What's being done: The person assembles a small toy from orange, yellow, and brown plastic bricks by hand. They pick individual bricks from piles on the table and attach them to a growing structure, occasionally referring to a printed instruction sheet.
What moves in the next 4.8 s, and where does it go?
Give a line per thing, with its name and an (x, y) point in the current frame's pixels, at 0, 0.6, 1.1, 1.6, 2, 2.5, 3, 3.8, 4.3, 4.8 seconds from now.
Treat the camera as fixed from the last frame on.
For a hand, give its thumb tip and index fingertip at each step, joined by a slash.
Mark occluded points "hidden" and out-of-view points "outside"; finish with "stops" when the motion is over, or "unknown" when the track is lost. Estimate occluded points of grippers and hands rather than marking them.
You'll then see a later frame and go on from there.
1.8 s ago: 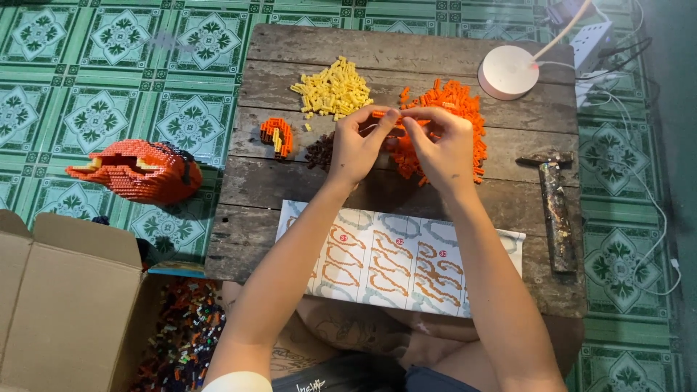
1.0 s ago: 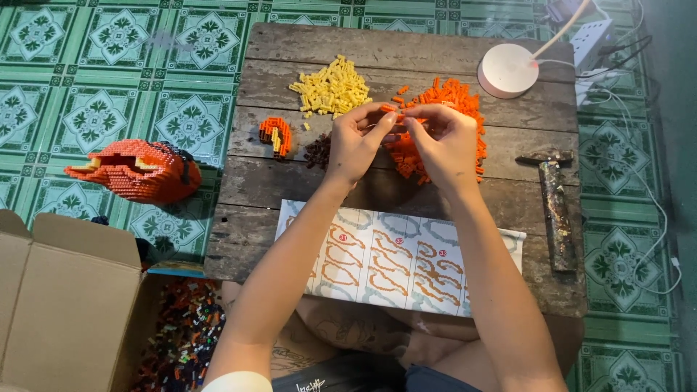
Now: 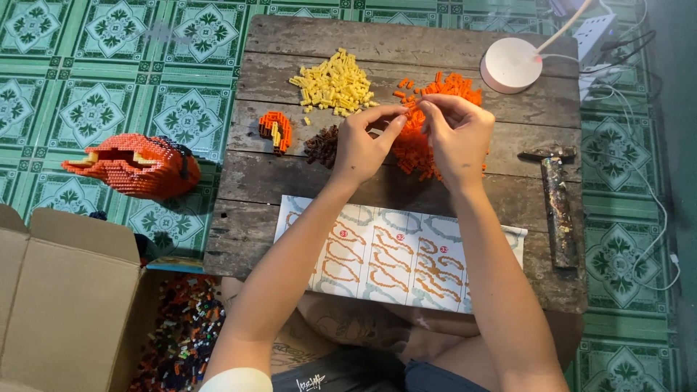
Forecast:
small orange, yellow and brown brick assembly: (276, 131) (276, 131) (314, 99) (401, 107) (395, 109) (399, 117) (399, 116) (399, 118) (396, 117) (397, 113)
left hand: (403, 117)/(404, 111) (340, 104)/(335, 93) (330, 118)/(313, 81) (401, 114)/(381, 91) (400, 115)/(397, 98) (403, 120)/(412, 105) (402, 122)/(413, 106) (408, 128)/(409, 112) (402, 125)/(409, 104) (402, 120)/(418, 92)
right hand: (426, 103)/(423, 98) (413, 107)/(415, 107) (421, 106)/(416, 104) (414, 119)/(416, 98) (408, 113)/(415, 91) (412, 117)/(424, 80) (410, 121)/(411, 87) (415, 128)/(396, 89) (409, 129)/(393, 95) (415, 111)/(410, 97)

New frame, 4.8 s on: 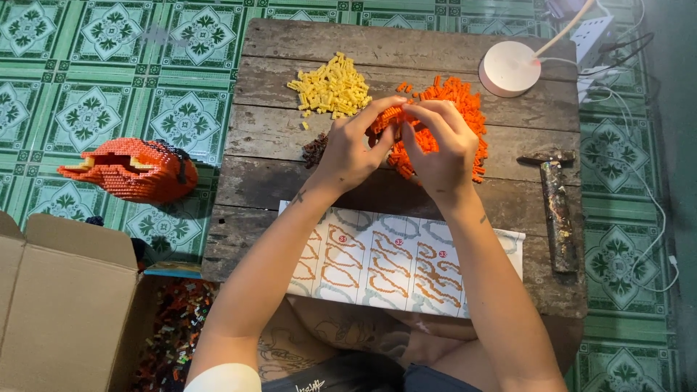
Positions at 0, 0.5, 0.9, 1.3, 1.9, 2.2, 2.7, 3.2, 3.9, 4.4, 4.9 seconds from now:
small orange, yellow and brown brick assembly: (387, 119) (388, 114) (388, 114) (394, 124) (394, 139) (396, 144) (396, 138) (397, 144) (373, 125) (381, 122) (378, 118)
left hand: (394, 125)/(409, 97) (394, 120)/(396, 95) (397, 118)/(408, 88) (387, 125)/(407, 98) (404, 160)/(409, 116) (407, 162)/(410, 121) (400, 151)/(410, 118) (403, 166)/(408, 126) (375, 121)/(382, 91) (393, 127)/(395, 114) (389, 113)/(388, 118)
right hand: (407, 116)/(401, 102) (403, 118)/(409, 104) (403, 115)/(405, 100) (411, 116)/(407, 102) (406, 132)/(412, 120) (407, 136)/(413, 125) (406, 134)/(413, 121) (402, 146)/(398, 104) (410, 117)/(412, 108) (411, 112)/(413, 108) (397, 123)/(403, 106)

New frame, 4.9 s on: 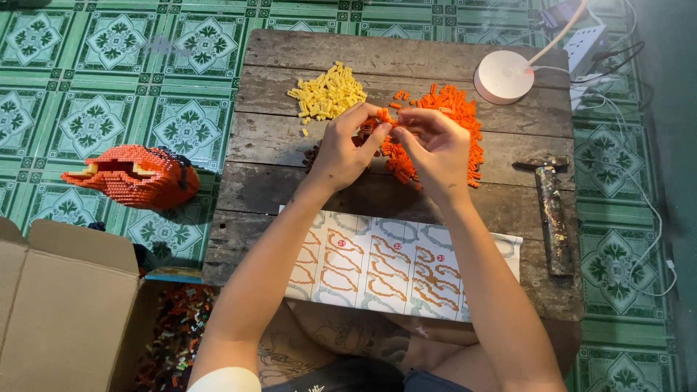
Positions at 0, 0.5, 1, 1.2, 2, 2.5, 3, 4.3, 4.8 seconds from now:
small orange, yellow and brown brick assembly: (377, 124) (376, 124) (378, 127) (379, 130) (377, 131) (374, 134) (375, 138) (380, 147) (372, 138)
left hand: (387, 119)/(386, 124) (386, 123)/(385, 132) (391, 124)/(393, 114) (393, 125)/(396, 123) (384, 121)/(384, 122) (394, 126)/(396, 121) (391, 126)/(397, 127) (402, 136)/(404, 133) (389, 126)/(396, 120)
right hand: (395, 129)/(400, 112) (402, 130)/(401, 128) (400, 126)/(399, 120) (404, 129)/(401, 122) (398, 138)/(396, 130) (406, 125)/(404, 120) (399, 136)/(401, 128) (421, 130)/(420, 121) (487, 153)/(488, 153)

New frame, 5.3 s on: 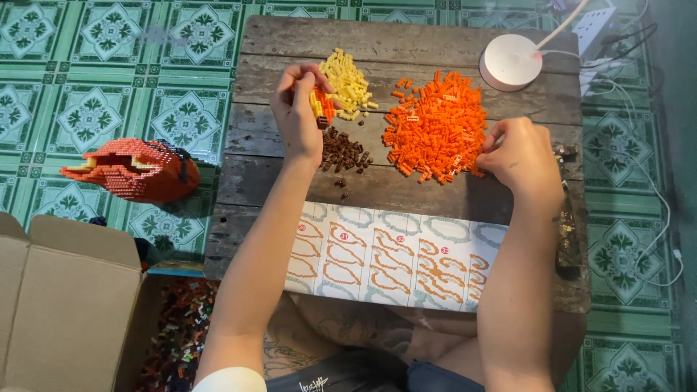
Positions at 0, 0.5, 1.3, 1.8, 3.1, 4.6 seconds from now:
small orange, yellow and brown brick assembly: (320, 105) (352, 115) (387, 114) (402, 117) (397, 126) (376, 121)
left hand: (308, 74)/(317, 71) (334, 86)/(358, 78) (376, 118)/(406, 82) (403, 127)/(417, 91) (395, 108)/(417, 93) (401, 116)/(405, 107)
right hand: (486, 163)/(491, 157) (381, 172)/(380, 166) (390, 128)/(397, 117) (402, 126)/(437, 74) (389, 138)/(391, 104) (421, 109)/(418, 99)

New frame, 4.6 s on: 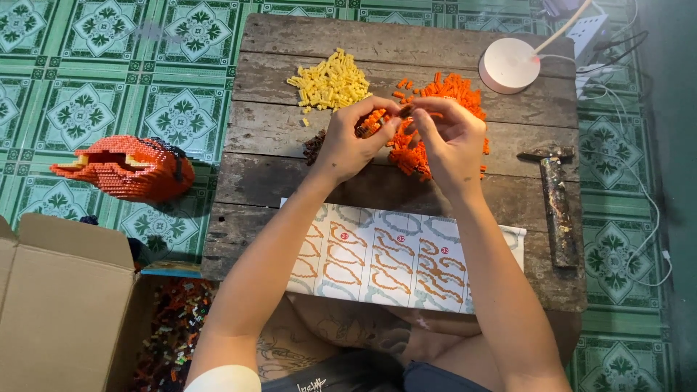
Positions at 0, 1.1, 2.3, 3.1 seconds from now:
right hand: (418, 110)/(415, 100) (414, 113)/(411, 110) (407, 121)/(411, 112) (414, 111)/(406, 99)

